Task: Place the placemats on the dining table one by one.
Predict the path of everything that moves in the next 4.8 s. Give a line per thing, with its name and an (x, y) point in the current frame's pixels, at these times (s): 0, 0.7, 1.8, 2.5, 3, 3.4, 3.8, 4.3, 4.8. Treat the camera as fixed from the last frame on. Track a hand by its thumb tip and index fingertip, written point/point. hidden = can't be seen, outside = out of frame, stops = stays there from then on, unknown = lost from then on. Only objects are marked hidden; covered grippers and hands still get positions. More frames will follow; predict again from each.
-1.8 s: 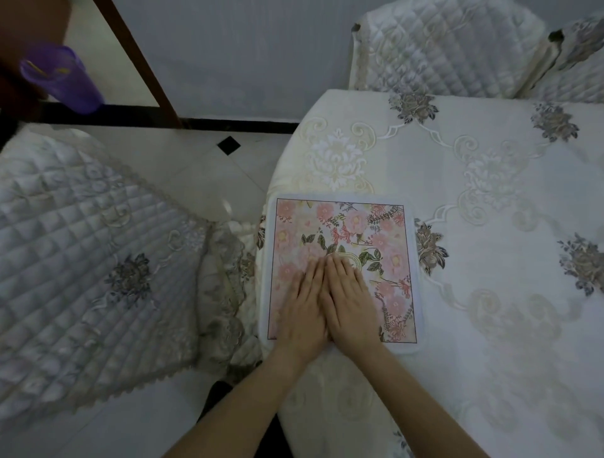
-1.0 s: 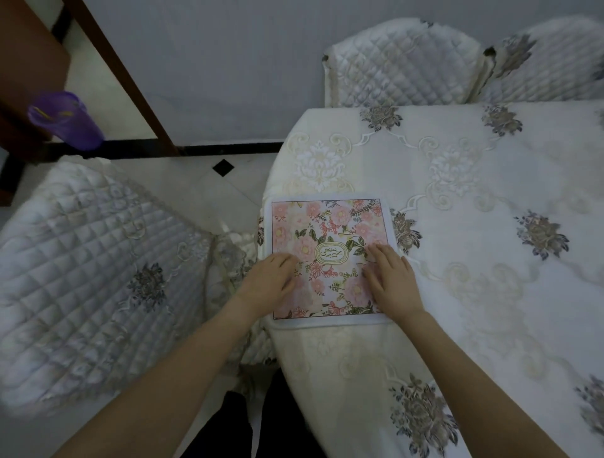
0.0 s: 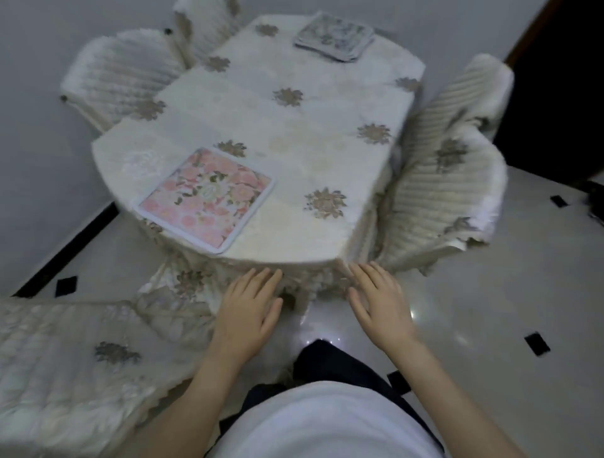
left hand: (279, 294)/(278, 276) (568, 324)/(554, 301) outside outside (559, 30)/(542, 33) (517, 3)/(501, 7) outside outside outside
right hand: (353, 288)/(351, 266) outside outside outside (583, 30)/(570, 29) outside outside outside outside

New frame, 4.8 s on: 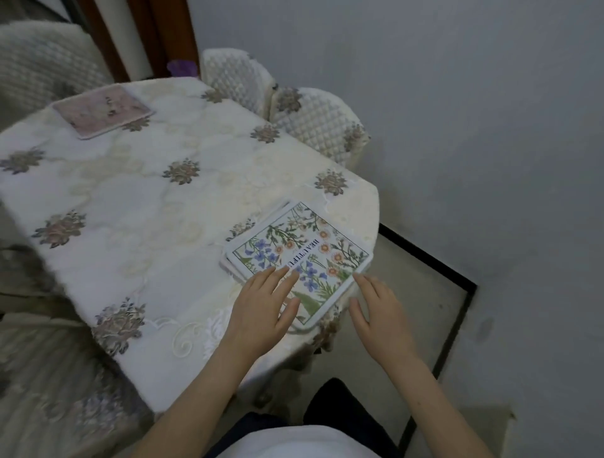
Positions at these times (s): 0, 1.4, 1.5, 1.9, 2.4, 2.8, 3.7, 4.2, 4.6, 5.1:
wildflower placemat with blue flowers and daisies: (301, 256) (306, 253) (306, 253) (300, 248) (254, 251) (134, 342) outside outside outside outside
left hand: (296, 296)/(295, 278) (282, 284)/(270, 268) (287, 285)/(276, 267) (287, 282)/(271, 261) (235, 297)/(213, 274) (82, 445)/(35, 415) unknown
right hand: (352, 295)/(354, 272) (337, 233)/(323, 225) (341, 236)/(324, 226) (337, 230)/(315, 214) (295, 227)/(269, 207) (195, 294)/(156, 270) outside outside outside outside

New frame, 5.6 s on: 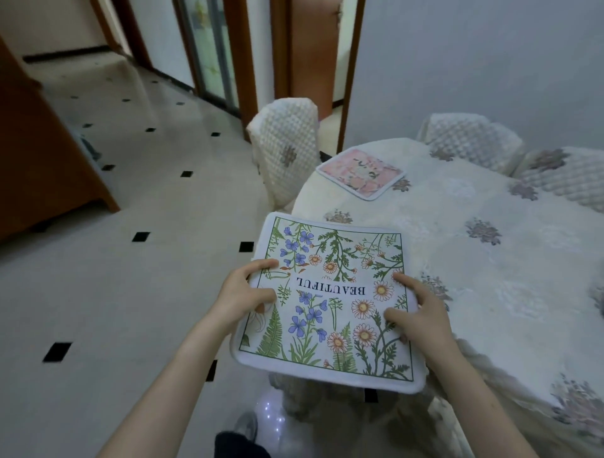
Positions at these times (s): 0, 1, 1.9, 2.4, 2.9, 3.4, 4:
wildflower placemat with blue flowers and daisies: (330, 291) (382, 231) (391, 249) stops
left hand: (272, 298)/(279, 267) (344, 214)/(358, 201) (363, 234)/(367, 219) (399, 225)/(404, 215) (384, 219)/(386, 210) (381, 252)/(388, 237) (358, 234)/(363, 227)
right hand: (389, 314)/(393, 276) (409, 251)/(428, 237) (414, 267)/(429, 257) (398, 217)/(407, 217) (425, 242)/(440, 238) (379, 238)/(391, 236) (406, 258)/(420, 253)

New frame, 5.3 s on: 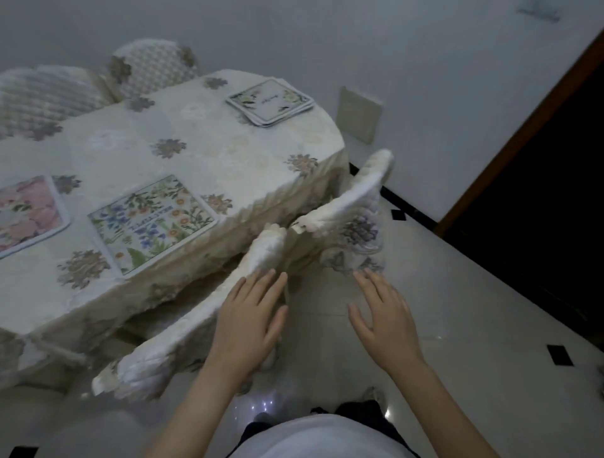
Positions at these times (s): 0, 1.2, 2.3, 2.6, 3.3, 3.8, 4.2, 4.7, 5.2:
left hand: (283, 304)/(284, 277) (448, 132)/(440, 128) (393, 72)/(380, 78) (355, 60)/(344, 64) (301, 37)/(291, 45) (295, 45)/(286, 56) (280, 65)/(272, 80) (286, 95)/(280, 103) (289, 96)/(281, 102)
right hand: (352, 303)/(355, 274) (489, 138)/(487, 130) (410, 69)/(399, 70) (368, 55)/(359, 55) (304, 27)/(293, 31) (281, 36)/(270, 42) (259, 61)/(248, 65) (257, 77)/(249, 84) (261, 74)/(249, 81)

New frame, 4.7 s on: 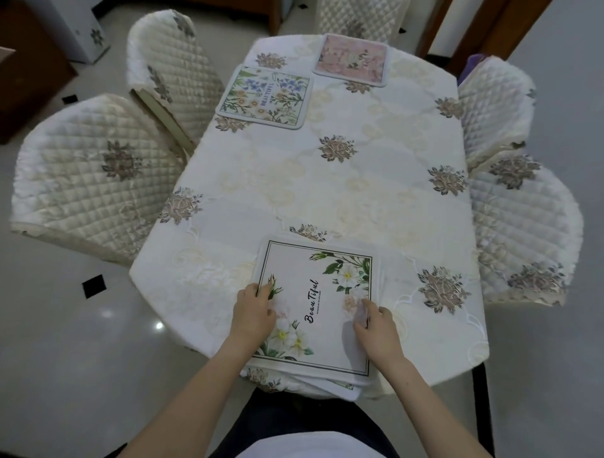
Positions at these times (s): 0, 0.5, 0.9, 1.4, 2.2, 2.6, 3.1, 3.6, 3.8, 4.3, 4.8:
white placemat with floral corners and cursive text: (313, 303) (313, 304) (319, 306) (316, 292) (230, 207) (223, 213) (222, 212) stops
left hand: (267, 309)/(266, 284) (261, 309)/(267, 291) (271, 310)/(274, 290) (261, 312)/(268, 280) (180, 210)/(188, 189) (175, 214)/(186, 197) (177, 213)/(179, 199) (182, 216)/(178, 201) (204, 194)/(205, 176) (201, 184)/(203, 168) (207, 210)/(209, 190)
right hand: (357, 320)/(361, 302) (357, 333)/(359, 300) (374, 331)/(368, 294) (374, 310)/(371, 271) (271, 218)/(279, 190) (261, 230)/(269, 204) (255, 228)/(265, 207) (251, 228)/(265, 218) (231, 201)/(241, 187) (237, 190)/(251, 175) (216, 196)/(231, 181)

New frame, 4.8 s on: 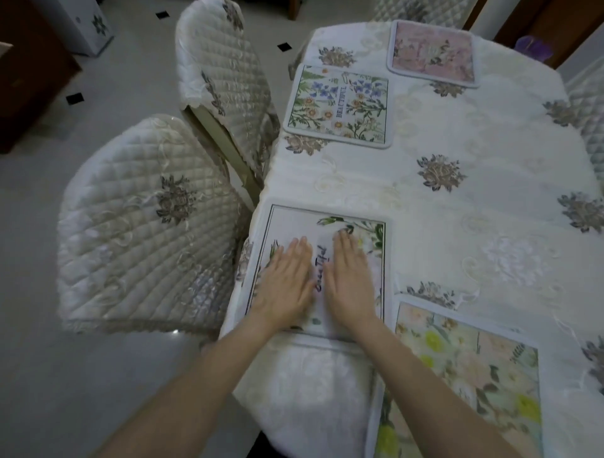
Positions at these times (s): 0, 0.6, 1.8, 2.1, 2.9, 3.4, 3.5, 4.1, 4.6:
green placemat with yellow and pink flowers: (462, 392) (462, 392) (462, 392) (473, 399) (501, 398) (515, 348) (502, 348) (444, 428) outside
left hand: (312, 275)/(306, 244) (287, 306)/(282, 275) (424, 429)/(410, 383) (436, 440)/(429, 400) (464, 438)/(462, 392) (452, 391)/(453, 351) (432, 395)/(433, 351) outside/(367, 414) outside
right hand: (328, 259)/(338, 233) (335, 310)/(351, 281) (547, 445)/(539, 405) (573, 456)/(558, 416) outside outside outside outside outside

